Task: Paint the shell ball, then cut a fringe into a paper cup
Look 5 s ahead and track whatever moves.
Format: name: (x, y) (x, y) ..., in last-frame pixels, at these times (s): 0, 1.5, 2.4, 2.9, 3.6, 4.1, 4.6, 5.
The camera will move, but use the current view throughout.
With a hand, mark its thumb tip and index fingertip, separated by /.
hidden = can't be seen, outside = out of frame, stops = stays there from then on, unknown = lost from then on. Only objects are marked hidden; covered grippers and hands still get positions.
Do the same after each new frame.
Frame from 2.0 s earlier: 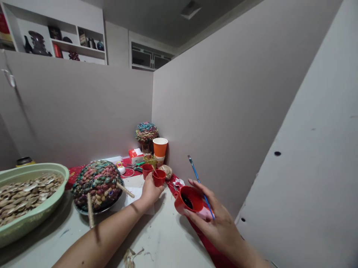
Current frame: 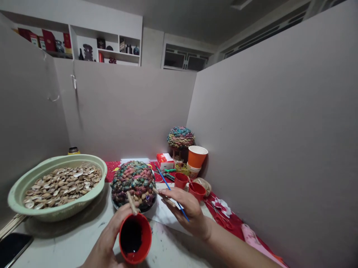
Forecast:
red cup of dark paint: (135, 238) (132, 239) (132, 228) (130, 229) (125, 219) (126, 222) stops
blue paintbrush: (172, 194) hidden (167, 236) (170, 229) (174, 220) (161, 222) (162, 205) (169, 219)
left hand: (137, 250)/(134, 212) (135, 251)/(137, 226) (135, 246)/(134, 218) (129, 255)/(136, 219) (129, 235)/(125, 208) (129, 237)/(127, 210) stops

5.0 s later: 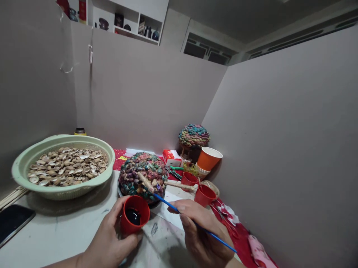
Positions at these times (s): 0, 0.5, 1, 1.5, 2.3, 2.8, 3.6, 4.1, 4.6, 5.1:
red cup of dark paint: (135, 214) (136, 215) (136, 215) (135, 215) (135, 215) (135, 215) (140, 226) (137, 219) stops
blue paintbrush: (194, 223) (191, 216) (176, 233) (184, 232) (185, 229) (189, 232) (170, 234) (194, 237) (191, 216) (197, 229)
left hand: (136, 230)/(136, 202) (136, 232)/(137, 203) (136, 231)/(137, 203) (136, 231)/(136, 203) (136, 231)/(137, 203) (135, 231)/(136, 203) (139, 239)/(142, 211) (137, 238)/(136, 206) (140, 236)/(138, 208) (139, 235)/(140, 210)
right hand: (183, 215)/(176, 214) (180, 207)/(174, 205) (172, 231)/(163, 225) (178, 222)/(167, 217) (181, 226)/(171, 220) (184, 224)/(173, 219) (167, 234)/(161, 239) (188, 231)/(181, 237) (182, 211)/(178, 210) (187, 220)/(178, 219)

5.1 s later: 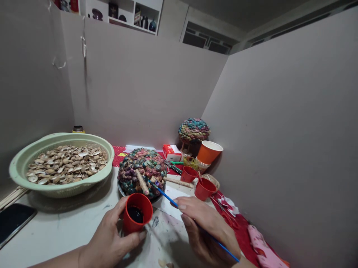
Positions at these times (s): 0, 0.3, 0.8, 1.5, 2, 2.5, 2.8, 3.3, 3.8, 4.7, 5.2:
red cup of dark paint: (138, 212) (137, 212) (137, 213) (138, 214) (138, 216) (136, 214) (139, 219) (144, 226) (140, 216) stops
blue paintbrush: (196, 223) (197, 226) (191, 225) (186, 222) (193, 226) (199, 230) (194, 225) (173, 221) (177, 211) (206, 206) (202, 218)
left hand: (140, 229)/(140, 205) (139, 229)/(139, 205) (139, 231)/(140, 205) (138, 231)/(142, 206) (138, 232)/(142, 207) (138, 231)/(142, 206) (143, 236)/(147, 213) (148, 249)/(153, 223) (143, 234)/(145, 207) stops
right hand: (186, 213)/(177, 214) (187, 215)/(177, 218) (183, 215)/(173, 219) (180, 216)/(170, 216) (188, 219)/(176, 220) (190, 220)/(180, 223) (187, 218)/(180, 228) (169, 214)/(167, 231) (168, 210)/(166, 220) (191, 200)/(189, 198) (192, 208)/(184, 208)

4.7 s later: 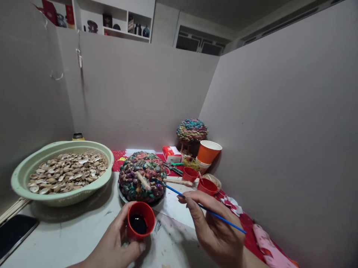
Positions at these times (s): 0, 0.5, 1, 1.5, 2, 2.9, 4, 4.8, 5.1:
blue paintbrush: (204, 208) (200, 220) (206, 226) (203, 224) (204, 208) (195, 222) (189, 232) (179, 231) (189, 229)
left hand: (145, 242)/(144, 209) (145, 241)/(146, 209) (149, 239)/(144, 208) (152, 237)/(144, 208) (152, 236)/(144, 208) (151, 237)/(145, 209) (147, 241)/(148, 212) (143, 245)/(148, 214) (144, 243)/(148, 212)
right hand: (189, 203)/(186, 201) (190, 211)/(181, 211) (191, 216)/(181, 212) (192, 215)/(183, 214) (195, 202)/(190, 202) (187, 212)/(179, 213) (180, 228)/(169, 224) (173, 227)/(162, 220) (180, 227)/(173, 232)

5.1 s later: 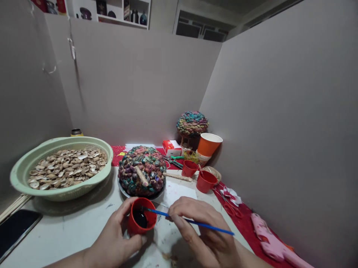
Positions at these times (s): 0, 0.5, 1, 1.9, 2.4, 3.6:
red cup of dark paint: (142, 216) (144, 219) (138, 211) stops
blue paintbrush: (187, 220) (174, 219) (193, 212) (182, 221) (176, 223) (195, 214)
left hand: (144, 234)/(147, 205) (146, 237)/(146, 208) (140, 227)/(139, 200) (139, 224)/(137, 199) stops
right hand: (178, 219)/(171, 224) (166, 220)/(162, 227) (185, 208)/(180, 214) (172, 214)/(161, 212) (172, 218)/(158, 211) (184, 205)/(175, 205)

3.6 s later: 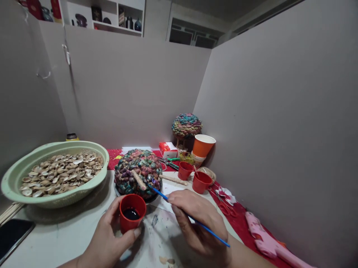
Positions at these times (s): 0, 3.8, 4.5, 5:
blue paintbrush: (188, 215) (200, 169) stops
right hand: (178, 207)/(169, 207) (200, 163)/(198, 168) (200, 164)/(193, 167) (199, 162)/(194, 168)

